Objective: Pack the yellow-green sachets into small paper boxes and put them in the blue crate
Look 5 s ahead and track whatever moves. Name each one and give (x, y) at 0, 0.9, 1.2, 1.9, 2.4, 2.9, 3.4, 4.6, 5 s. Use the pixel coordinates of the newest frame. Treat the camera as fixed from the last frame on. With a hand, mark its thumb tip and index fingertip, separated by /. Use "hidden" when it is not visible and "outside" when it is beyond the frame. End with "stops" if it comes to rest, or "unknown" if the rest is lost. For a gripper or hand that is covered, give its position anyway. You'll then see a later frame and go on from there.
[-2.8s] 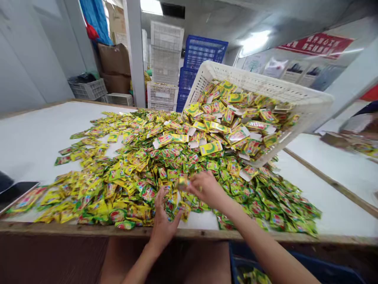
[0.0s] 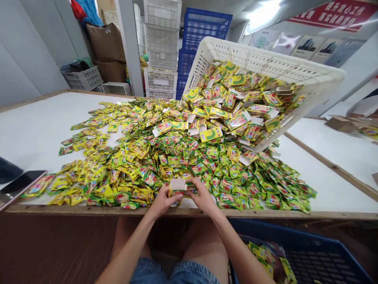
small yellow paper box: (177, 188) (176, 191) (176, 190) (174, 192) (174, 188) (173, 189) (184, 193) (187, 196) (187, 195)
bunch of yellow-green sachets: (190, 185) (181, 177) (177, 178) (175, 181) hidden hidden hidden hidden hidden
left hand: (183, 196)/(184, 190) (185, 195)/(184, 193) (185, 195)/(183, 189) (183, 193)/(180, 186) (181, 193)/(180, 187) (182, 193)/(179, 185) (182, 192)/(184, 187) (186, 188)/(187, 185) (184, 187)/(187, 186)
right hand: (187, 191)/(186, 182) (183, 179)/(180, 176) (182, 182)/(178, 178) (176, 182)/(176, 180) (176, 190)/(177, 191) (177, 186)/(177, 185) (189, 190)/(186, 191) (191, 188)/(188, 187) (192, 188)/(190, 187)

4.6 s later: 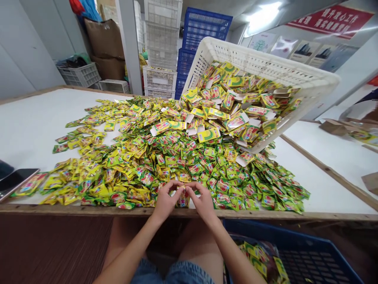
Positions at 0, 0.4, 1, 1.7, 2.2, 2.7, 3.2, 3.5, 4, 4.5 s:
small yellow paper box: (184, 196) (184, 195) (247, 221) hidden hidden hidden hidden hidden hidden hidden
small yellow paper box: (209, 134) (209, 134) (209, 134) (208, 135) (175, 192) (177, 190) (176, 191) (177, 191) (181, 196) (175, 191)
bunch of yellow-green sachets: hidden hidden hidden hidden hidden (233, 154) (215, 187) (206, 185) (196, 189) (193, 187)
left hand: (183, 188)/(184, 186) (181, 188)/(184, 187) (178, 190)/(178, 180) (180, 193)/(182, 189) (181, 197)/(177, 181) (182, 194)/(181, 185) (182, 195)/(182, 187) (182, 196)/(182, 188) (185, 199)/(188, 193) (182, 197)/(183, 188)
right hand: (188, 188)/(185, 187) (189, 189)/(187, 187) (239, 204)/(235, 206) (212, 137)/(220, 130) (179, 184)/(178, 174) (231, 155)/(236, 154) (213, 186)/(213, 185) (205, 187)/(207, 182) (196, 192)/(197, 190) (190, 186)/(190, 182)

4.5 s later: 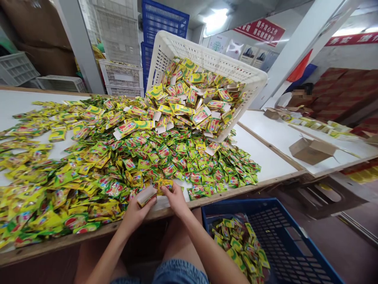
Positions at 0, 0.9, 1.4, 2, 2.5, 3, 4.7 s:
bunch of yellow-green sachets: (165, 186) (156, 181) (159, 178) hidden hidden hidden hidden
left hand: (155, 199)/(156, 190) (166, 193)/(165, 191) (165, 193)/(165, 186) (165, 193)/(162, 188) (154, 194)/(152, 191) stops
right hand: (162, 186)/(163, 182) (162, 180)/(156, 179) (163, 181)/(158, 178) (156, 187)/(156, 194) (160, 192)/(158, 188) (157, 192)/(154, 191) (209, 153)/(208, 150)

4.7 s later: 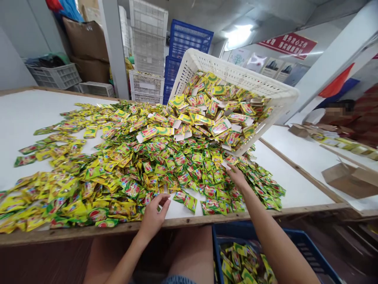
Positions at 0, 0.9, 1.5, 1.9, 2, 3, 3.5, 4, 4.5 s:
small yellow paper box: (230, 162) (165, 201) (163, 201) (165, 201) (164, 201) (164, 195) (160, 198) (157, 196) (161, 197)
bunch of yellow-green sachets: hidden hidden (217, 158) (216, 159) (214, 157) (187, 193) (185, 192) (184, 197) (181, 202)
right hand: (228, 167)/(227, 163) (192, 180)/(186, 178) (214, 163)/(221, 157) (216, 153)/(221, 151) (214, 150)/(218, 149) (186, 196)/(187, 185) (187, 189)/(188, 193) (184, 196)/(187, 191) (180, 206)/(186, 205)

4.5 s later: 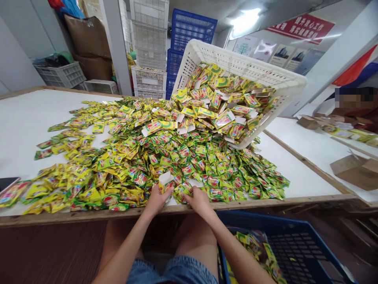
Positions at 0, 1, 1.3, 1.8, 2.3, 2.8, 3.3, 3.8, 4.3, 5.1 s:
bunch of yellow-green sachets: (185, 190) (185, 185) (181, 185) (187, 172) (168, 178) (168, 175) (168, 177) hidden hidden hidden
left hand: (174, 187)/(173, 182) (171, 186)/(172, 181) (170, 186)/(172, 181) (176, 191)/(176, 188) (178, 193)/(177, 196) (176, 192)/(177, 192) (178, 193)/(177, 189) (178, 193)/(177, 188) (178, 191)/(176, 187) (174, 189)/(169, 177)
right hand: (184, 194)/(190, 193) (186, 181)/(184, 180) (184, 182)/(182, 182) (185, 174)/(187, 169) (174, 182)/(169, 180) (170, 181)/(169, 171) (169, 182)/(168, 174) (168, 179)/(171, 173) (172, 185)/(174, 183) (181, 186)/(182, 180)

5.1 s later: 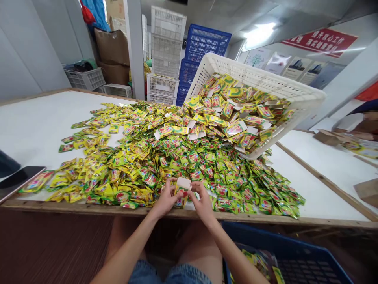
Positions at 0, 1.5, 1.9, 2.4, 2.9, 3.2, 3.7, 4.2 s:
small yellow paper box: (182, 189) (187, 195) (186, 196) (187, 197) (274, 265) hidden hidden hidden
left hand: (183, 192)/(179, 180) (186, 185)/(187, 186) (185, 187)/(185, 186) (186, 193)/(187, 188) (188, 196)/(188, 187) (185, 196)/(187, 191) (185, 197)/(188, 194) (184, 196)/(188, 195)
right hand: (190, 190)/(192, 185) (191, 187)/(189, 189) (190, 187)/(188, 188) (188, 194)/(188, 190) (268, 235)/(264, 233) (221, 195)/(218, 192) (208, 161)/(207, 159) (227, 140)/(228, 138)

